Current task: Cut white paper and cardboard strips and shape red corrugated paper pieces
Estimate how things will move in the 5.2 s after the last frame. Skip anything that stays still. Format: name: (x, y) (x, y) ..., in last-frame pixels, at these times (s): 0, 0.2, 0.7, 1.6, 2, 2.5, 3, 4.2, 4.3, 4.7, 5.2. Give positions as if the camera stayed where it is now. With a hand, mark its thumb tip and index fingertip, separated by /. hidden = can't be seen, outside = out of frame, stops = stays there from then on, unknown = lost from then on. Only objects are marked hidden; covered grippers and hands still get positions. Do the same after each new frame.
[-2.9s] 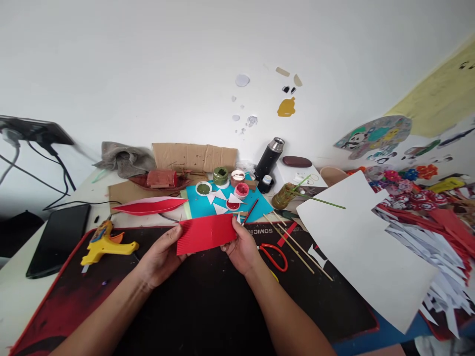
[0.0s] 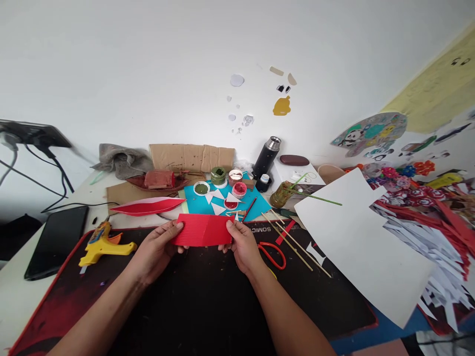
left hand: (187, 224)/(184, 229) (181, 222)/(181, 225) (189, 225)/(187, 226) (180, 217)/(179, 223) (180, 223)/(180, 224) (175, 218)/(181, 224) (195, 227)/(197, 226) (201, 231)/(201, 238) (202, 232)/(202, 238) (203, 235)/(206, 238) (204, 234)/(207, 238)
right hand: (228, 219)/(221, 228) (227, 220)/(220, 230) (228, 220)/(221, 234) (226, 220)/(221, 233) (224, 222)/(218, 237) (225, 221)/(219, 236) (221, 224)/(214, 237) (224, 223)/(216, 237) (225, 223)/(216, 238) (226, 222)/(215, 235) (226, 221)/(216, 234)

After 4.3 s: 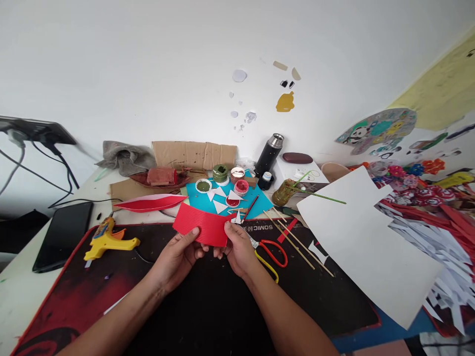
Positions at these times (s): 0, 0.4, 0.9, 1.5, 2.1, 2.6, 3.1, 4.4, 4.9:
red corrugated paper strip with white back: (201, 225) (204, 229) (205, 228) (206, 224) (186, 240) (204, 267) (201, 275) (202, 267) (206, 266)
left hand: (203, 229)/(204, 235) (204, 232)/(207, 235) (205, 231)/(209, 235) (180, 211)/(198, 213) (193, 225)/(192, 221) (210, 237)/(210, 234) (208, 238)/(208, 236) (209, 237)/(204, 240) (209, 237)/(203, 239)
right hand: (226, 220)/(218, 235) (227, 220)/(216, 232) (228, 218)/(217, 231) (219, 230)/(212, 234) (215, 230)/(209, 230) (211, 233)/(213, 242) (210, 235)/(208, 241) (209, 234)/(209, 240) (209, 235)/(211, 243)

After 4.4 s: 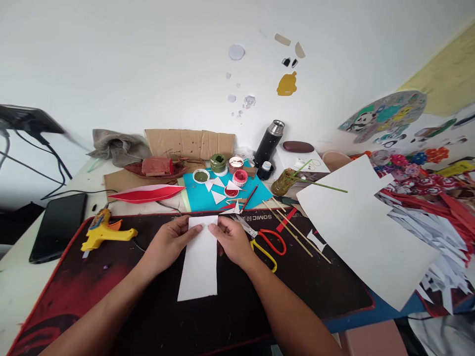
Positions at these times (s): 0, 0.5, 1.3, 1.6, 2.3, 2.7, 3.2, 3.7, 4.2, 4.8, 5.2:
red corrugated paper strip with white back: (200, 256) (204, 255) (204, 249) (205, 245) (205, 242) (204, 237) (207, 235) (205, 230) (205, 228) (205, 231) (207, 223)
left hand: (206, 227)/(202, 231) (207, 227)/(201, 229) (208, 229)/(210, 224) (209, 228)/(209, 225) (208, 228)/(208, 222) (206, 224)/(203, 218) (208, 228)/(207, 221) (208, 228)/(199, 235) (207, 226)/(205, 224) (206, 226)/(200, 231) (209, 227)/(207, 224)

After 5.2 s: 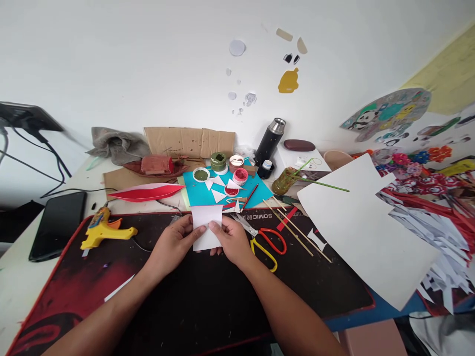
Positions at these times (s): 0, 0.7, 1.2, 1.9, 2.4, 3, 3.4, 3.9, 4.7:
red corrugated paper strip with white back: (207, 222) (208, 218) (206, 220) (206, 213) (206, 217) (201, 218) (209, 215) (205, 232) (200, 227)
left hand: (209, 227)/(207, 223) (211, 229)/(206, 226) (208, 228)/(199, 231) (208, 225)/(203, 221) (209, 229)/(202, 231) (207, 227)/(204, 237) (208, 227)/(204, 233) (201, 235)/(199, 234) (178, 210)/(189, 221)
right hand: (208, 221)/(206, 228) (208, 221)/(207, 230) (204, 226)/(203, 230) (206, 223)/(207, 227) (207, 225)/(208, 230) (205, 227)/(208, 230) (207, 225)/(208, 226) (207, 236)/(205, 232) (219, 219)/(217, 217)

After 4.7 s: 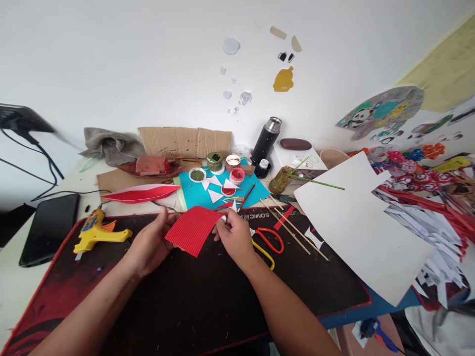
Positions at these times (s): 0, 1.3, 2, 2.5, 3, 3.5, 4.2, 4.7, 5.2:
red corrugated paper strip with white back: (196, 227) (211, 224) (206, 223) (205, 230) (180, 238) (189, 250) (195, 208) (208, 215) (200, 215)
left hand: (173, 210)/(185, 222) (187, 217)/(195, 214) (184, 212)/(183, 213) (189, 221)/(194, 216) (170, 208)/(171, 210) (186, 217)/(188, 228) (187, 234)/(190, 224) (206, 232)/(202, 228) (208, 228)/(199, 232)
right hand: (216, 219)/(214, 217) (235, 200)/(229, 213) (234, 201)/(225, 217) (226, 206)/(217, 218) (224, 207)/(216, 225) (200, 231)/(203, 242) (221, 209)/(208, 219) (209, 218)/(208, 225) (202, 224)/(204, 231)

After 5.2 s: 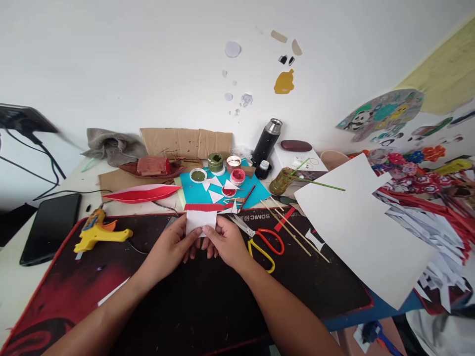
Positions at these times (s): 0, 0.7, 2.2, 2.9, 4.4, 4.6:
red corrugated paper strip with white back: (201, 216) (200, 216) (204, 223) (200, 228) (198, 232) (199, 234)

